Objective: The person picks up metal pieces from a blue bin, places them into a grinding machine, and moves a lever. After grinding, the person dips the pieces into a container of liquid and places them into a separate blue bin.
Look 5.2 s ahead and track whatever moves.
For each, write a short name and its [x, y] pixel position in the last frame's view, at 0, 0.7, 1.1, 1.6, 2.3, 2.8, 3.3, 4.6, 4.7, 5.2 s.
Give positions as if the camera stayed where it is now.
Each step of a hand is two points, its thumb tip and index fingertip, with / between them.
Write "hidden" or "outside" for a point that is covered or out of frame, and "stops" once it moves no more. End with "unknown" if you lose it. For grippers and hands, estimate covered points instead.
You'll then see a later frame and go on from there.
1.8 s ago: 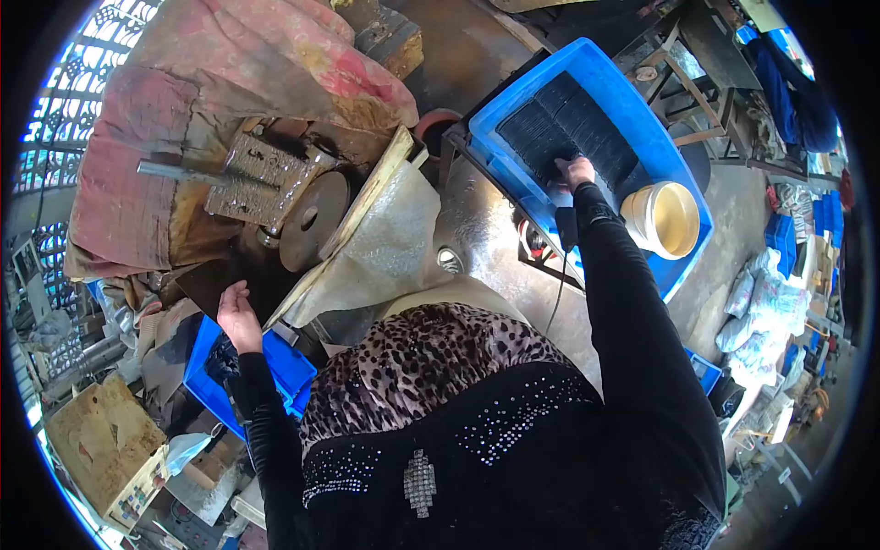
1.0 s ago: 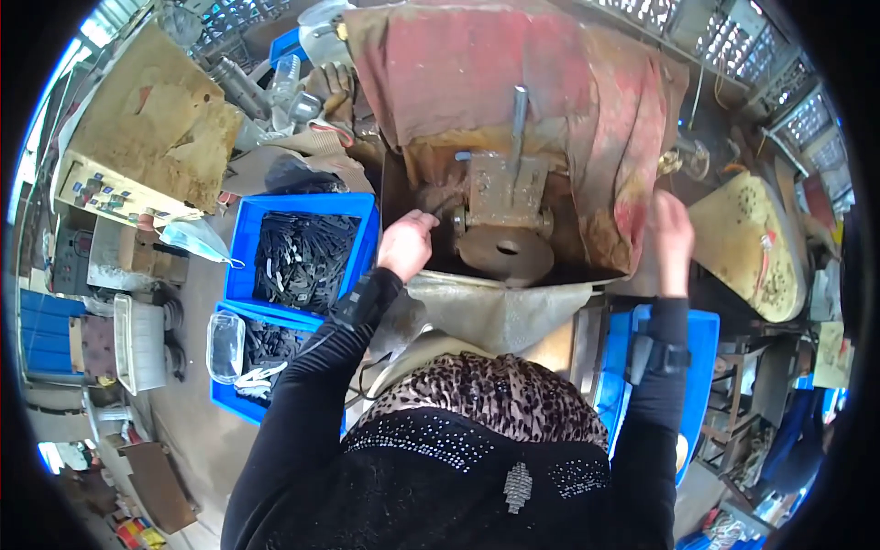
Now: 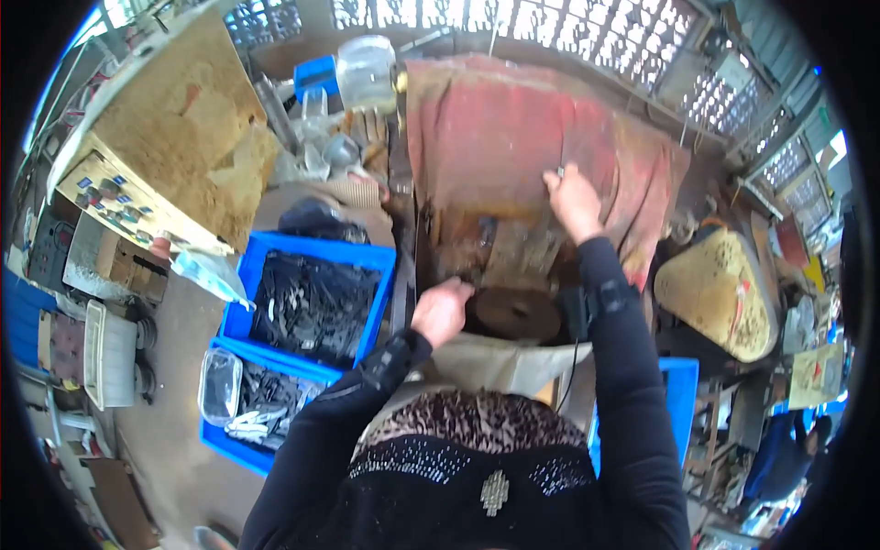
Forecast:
hinged metal clamp plate with lever handle: [529, 241] [538, 314] [537, 323] [537, 329] [535, 324] [529, 320] [527, 295] [526, 253] stops
flat dark metal strip: hidden [504, 275] [500, 272] [561, 293] [544, 399] [529, 403] [574, 315] [609, 171] [608, 176] [603, 186]
left hand: [458, 303]/[470, 294] [469, 269]/[474, 268] [469, 285]/[462, 288] [521, 310]/[522, 305] [481, 279]/[502, 273] [478, 285]/[504, 282] [392, 272]/[405, 257] [303, 420]/[291, 416] [307, 423]/[294, 417] [290, 387]/[280, 380]
right hand: [547, 175]/[565, 178] [542, 370]/[545, 363] [529, 396]/[531, 381] [552, 312]/[552, 292] [528, 410]/[530, 387] [528, 405]/[531, 388] [570, 315]/[572, 296] [603, 184]/[604, 174] [604, 189]/[604, 179] [599, 200]/[598, 193]

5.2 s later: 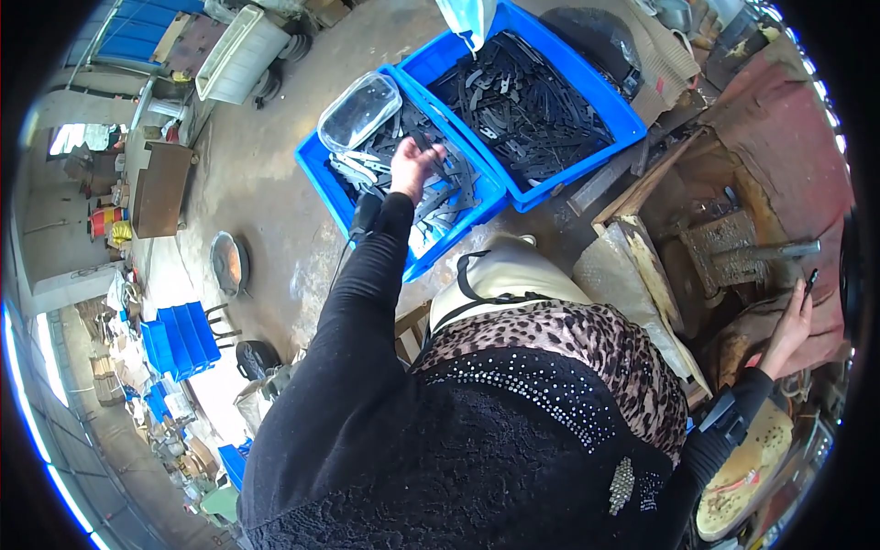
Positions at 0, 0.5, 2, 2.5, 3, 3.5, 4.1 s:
flat dark metal strip: [810, 283] [807, 293] [811, 219] [821, 281] [821, 349] [806, 331] [805, 332]
small bunch of dark metal strips: [428, 155] [452, 182] [690, 179] [717, 206] [748, 242] hidden hidden
left hand: [437, 156]/[432, 144] [460, 188]/[460, 177] [679, 185]/[695, 170] [673, 165]/[684, 153] [738, 236]/[753, 227] unknown
right hand: [800, 288]/[801, 281] [797, 297]/[797, 289] [802, 214]/[801, 217] [829, 211]/[835, 221] [811, 358]/[809, 351] [799, 344]/[793, 343] [798, 342]/[792, 343]

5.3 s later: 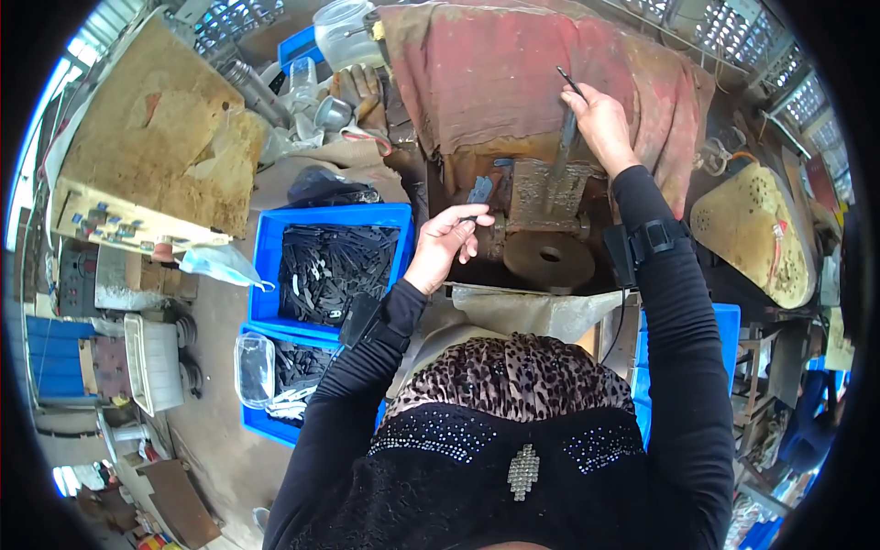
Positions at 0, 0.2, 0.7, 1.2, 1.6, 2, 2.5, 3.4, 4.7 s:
hinged metal clamp plate with lever handle: [550, 183] [551, 184] [551, 186] [551, 188] [552, 187] [563, 218] [569, 255] [569, 284] [563, 267]
flat dark metal strip: [571, 84] [563, 84] [561, 82] [559, 81] [560, 78] [593, 183] [574, 331] [618, 234] [573, 350]
flat dark metal strip: hidden hidden hidden hidden hidden [539, 194] [541, 223] [590, 252] hidden
small bunch of dark metal strips: [467, 220] [489, 221] [487, 226] [486, 225] [486, 219] [476, 207] [499, 208] hidden [534, 210]
left hand: [470, 228]/[482, 207] [474, 246]/[489, 241] [471, 249]/[487, 245] [469, 251]/[484, 245] [468, 245]/[484, 239] [467, 237]/[482, 223] [493, 221]/[489, 223] [561, 263]/[554, 258] [511, 228]/[530, 225]
right hand: [563, 96]/[569, 90] [559, 96]/[565, 91] [558, 93]/[563, 92] [557, 93]/[561, 94] [558, 91]/[563, 93] [592, 198]/[591, 186] [573, 341]/[577, 326] [603, 229]/[596, 228] [560, 365]/[562, 342]

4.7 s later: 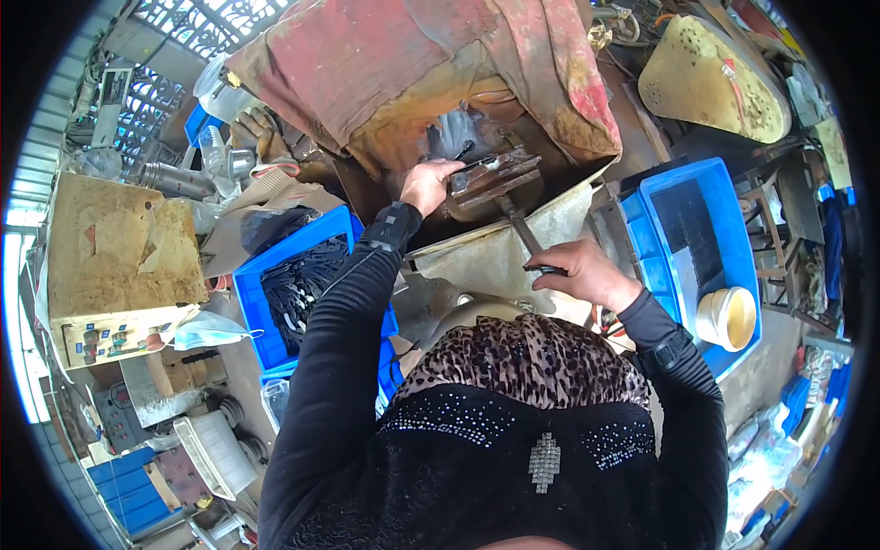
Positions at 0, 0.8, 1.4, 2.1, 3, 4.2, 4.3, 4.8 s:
hinged metal clamp plate with lever handle: [500, 192] [464, 134] [457, 126] stops
flat dark metal strip: [546, 269] [461, 64] [426, 25] [467, 55] [495, 138] stops
small bunch of dark metal strips: [459, 154] [408, 173] [409, 175] [412, 174] [413, 175] hidden hidden hidden
left hand: [445, 181]/[461, 169] [405, 227]/[406, 180] [408, 225]/[414, 178] [409, 205]/[405, 197] [406, 216]/[403, 192] [409, 219]/[402, 174] [410, 221]/[409, 179] [412, 220]/[418, 199]
right hand: [539, 290]/[531, 266] [451, 87]/[453, 79] [415, 46]/[420, 44] [459, 73]/[470, 66] [491, 152]/[503, 150] stops

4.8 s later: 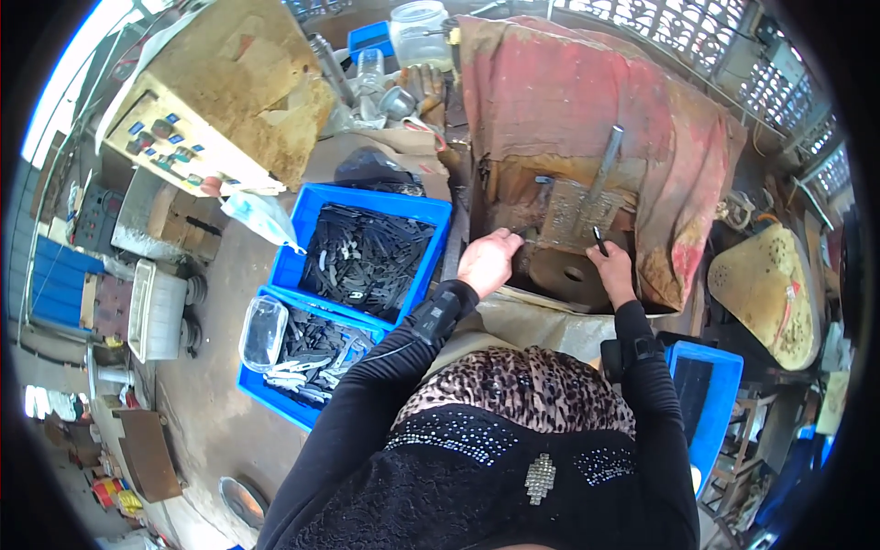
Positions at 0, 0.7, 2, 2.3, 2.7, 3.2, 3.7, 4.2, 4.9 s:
flat dark metal strip: [601, 242] [628, 132] [618, 130] stops
right hand: [590, 252]/[597, 254] [616, 136]/[628, 123] [606, 131]/[612, 127] stops

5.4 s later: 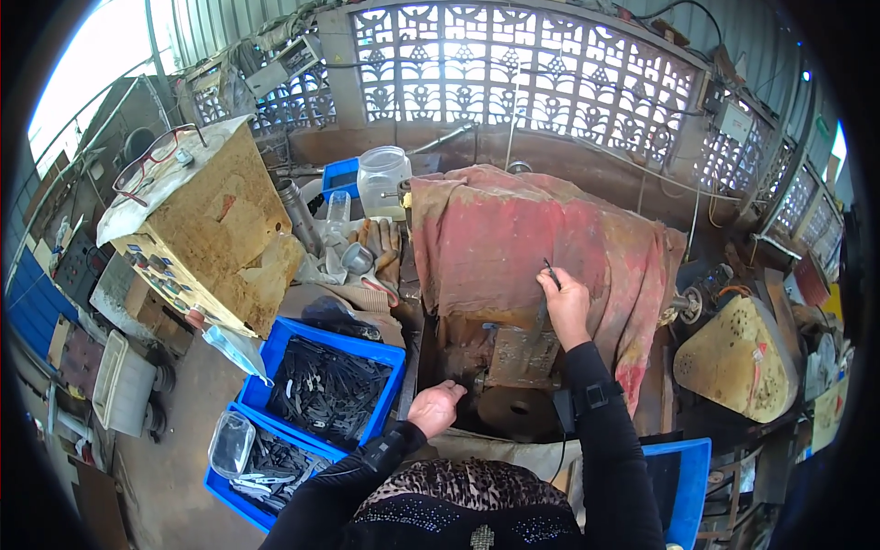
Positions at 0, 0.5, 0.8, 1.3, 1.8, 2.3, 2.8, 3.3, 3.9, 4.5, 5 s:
hinged metal clamp plate with lever handle: [527, 349] [527, 355] [532, 399] [546, 425] [536, 439] [536, 439] [539, 424] [543, 422] [531, 404] [526, 349] [524, 349]
flat dark metal strip: [553, 275] [562, 283] [562, 401] [527, 482] [564, 428] [564, 388] [540, 469] [533, 482] [552, 446] [564, 263] [557, 291]
flat dark metal strip: hidden hidden hidden [509, 377] [505, 368] [538, 393] hidden hidden hidden hidden hidden
left hand: [450, 405]/[461, 394] [447, 380]/[464, 368] [470, 357]/[483, 345] [481, 384]/[475, 385] [478, 386]/[472, 385] [522, 409]/[518, 408] [484, 372]/[508, 362] [482, 380]/[506, 377] [473, 389]/[487, 366] [469, 396]/[472, 385] [470, 398]/[473, 387]
right hand: [541, 277]/[548, 273] [549, 295]/[554, 292] [546, 403]/[551, 393] [531, 484]/[529, 474] [550, 452]/[546, 437] [563, 383]/[558, 380] [526, 482]/[527, 462] [521, 493]/[521, 475] [538, 449]/[541, 436] [547, 272]/[548, 268] [547, 307]/[550, 302]

